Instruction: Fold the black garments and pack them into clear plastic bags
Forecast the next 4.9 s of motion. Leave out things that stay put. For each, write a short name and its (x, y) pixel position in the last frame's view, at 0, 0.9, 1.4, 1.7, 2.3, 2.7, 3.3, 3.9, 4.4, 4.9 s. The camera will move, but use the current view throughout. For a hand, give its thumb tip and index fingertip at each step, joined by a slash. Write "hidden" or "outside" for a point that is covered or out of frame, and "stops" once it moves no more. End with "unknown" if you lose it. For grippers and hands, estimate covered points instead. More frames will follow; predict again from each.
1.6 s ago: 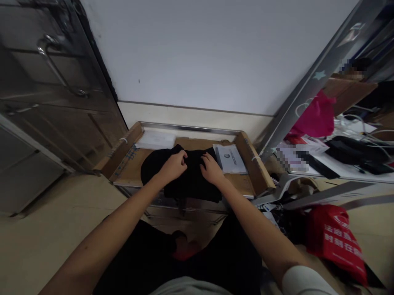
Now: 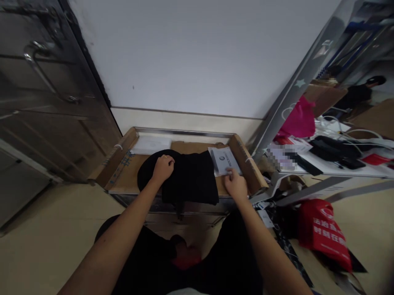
frosted plastic bag with logo: (224, 161) (222, 148) (192, 154) (191, 154) (195, 156) (194, 159) (192, 163) (196, 163) (195, 159) (194, 160)
left hand: (171, 162)/(175, 164) (171, 162)/(175, 164) (179, 165)/(182, 163) (184, 170)/(186, 169) (181, 166)/(184, 165) (179, 165)/(182, 163) (176, 161)/(178, 160) (172, 158)/(174, 159) (180, 165)/(184, 163) (182, 169)/(184, 159)
right hand: (228, 176)/(227, 171) (222, 154)/(223, 156) (195, 164)/(193, 165) (194, 165)/(191, 166) (193, 166)/(193, 169) (193, 170)/(195, 172) (203, 171)/(201, 173) (211, 170)/(211, 172) (206, 167)/(206, 166) (199, 168)/(197, 164)

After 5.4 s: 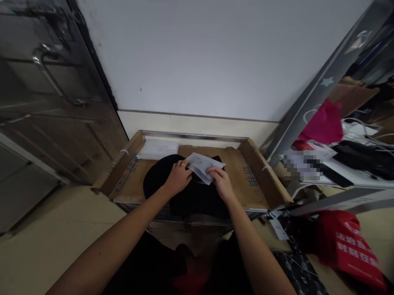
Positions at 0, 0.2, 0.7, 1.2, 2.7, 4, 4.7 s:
frosted plastic bag with logo: (204, 167) (204, 166) (221, 159) (218, 154) (159, 149) stops
black garment: (193, 190) (193, 190) (193, 190) (193, 190) (193, 190) (193, 190) (205, 175)
left hand: (190, 175)/(193, 172) (193, 177)/(196, 176) (199, 187)/(199, 183) (196, 178)/(198, 174) (160, 156)/(154, 157) (176, 159)/(176, 153) (210, 186)/(220, 187)
right hand: (210, 172)/(207, 172) (210, 171)/(208, 164) (229, 169)/(233, 161) (230, 167)/(233, 159) (215, 171)/(213, 170) (214, 171)/(213, 171) (229, 171)/(229, 171)

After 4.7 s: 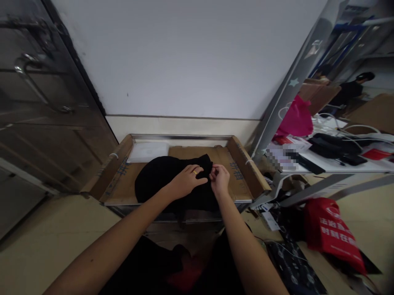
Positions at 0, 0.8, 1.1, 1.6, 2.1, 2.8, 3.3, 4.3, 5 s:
black garment: (190, 170) (192, 179) (190, 178) (185, 187) (181, 187) (179, 181) (183, 168) (176, 170) (178, 171)
left hand: (198, 182)/(207, 182) (188, 154)/(194, 150) (168, 157)/(173, 154) (164, 183)/(167, 178) (151, 198)/(168, 188) (159, 176)/(163, 175) (173, 166)/(172, 165) (141, 165)/(145, 160) (142, 163)/(145, 161)
right hand: (215, 167)/(216, 167) (201, 169)/(205, 160) (217, 168)/(217, 167) (215, 180)/(215, 180) (229, 209)/(215, 197) (219, 172)/(215, 171) (210, 154)/(208, 155) (206, 162)/(206, 154) (208, 162)/(206, 154)

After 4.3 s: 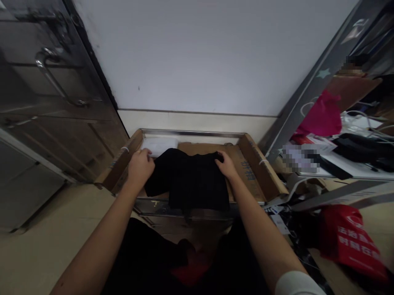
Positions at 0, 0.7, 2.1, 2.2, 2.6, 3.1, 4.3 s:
black garment: (187, 167) (187, 168) (188, 168) (188, 168) (188, 167) (198, 166) (194, 167)
left hand: (151, 159)/(155, 155) (152, 158)/(155, 156) (156, 162)/(156, 159) (157, 162)/(157, 162) (161, 155)/(162, 153) (192, 153)/(193, 151) (167, 170)/(174, 169)
right hand: (216, 159)/(216, 151) (218, 160)/(216, 152) (220, 156)/(218, 152) (218, 157)/(217, 151) (216, 158)/(216, 150) (218, 158)/(219, 150) (224, 176)/(222, 176)

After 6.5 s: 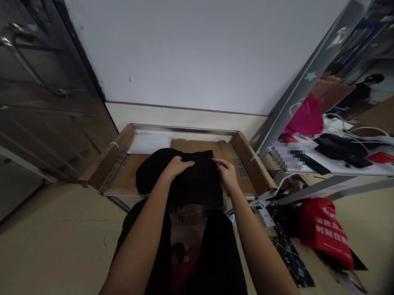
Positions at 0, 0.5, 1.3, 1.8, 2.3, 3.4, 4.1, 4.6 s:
frosted plastic bag with logo: (149, 143) (149, 143) (149, 143) (156, 142) (156, 139) (189, 144) (192, 148) (198, 149)
black garment: (198, 165) (203, 160) (208, 158) (210, 157) (208, 159) (204, 161) (208, 160) (210, 159)
left hand: (194, 163)/(188, 163) (200, 161)/(194, 152) (145, 153)/(148, 146) (146, 152)/(147, 148) (143, 139)/(145, 140) (187, 152)/(188, 152) (197, 159)/(196, 160) (203, 158)/(202, 161)
right hand: (218, 166)/(213, 160) (227, 159)/(217, 152) unknown

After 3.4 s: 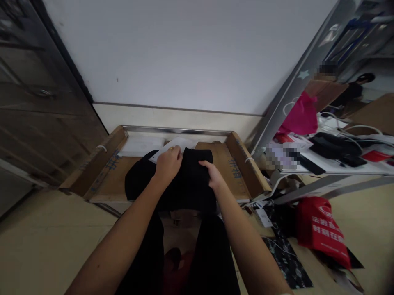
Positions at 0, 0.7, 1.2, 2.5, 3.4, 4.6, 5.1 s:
frosted plastic bag with logo: (172, 147) (177, 153) (186, 152) (204, 153) (208, 154) (186, 153) (183, 155)
black garment: (197, 163) (201, 162) (203, 161) (205, 162) (210, 159) hidden hidden
left hand: (178, 154)/(179, 154) (188, 161)/(188, 163) (195, 161)/(194, 163) (202, 171)/(195, 166) (202, 174)/(203, 174) (184, 159)/(188, 160) (165, 151)/(166, 153)
right hand: (199, 163)/(197, 162) (199, 161)/(200, 158) (199, 163)/(197, 160) (207, 155)/(207, 152) (210, 151)/(207, 148) (190, 161)/(186, 161) (208, 159)/(205, 160)

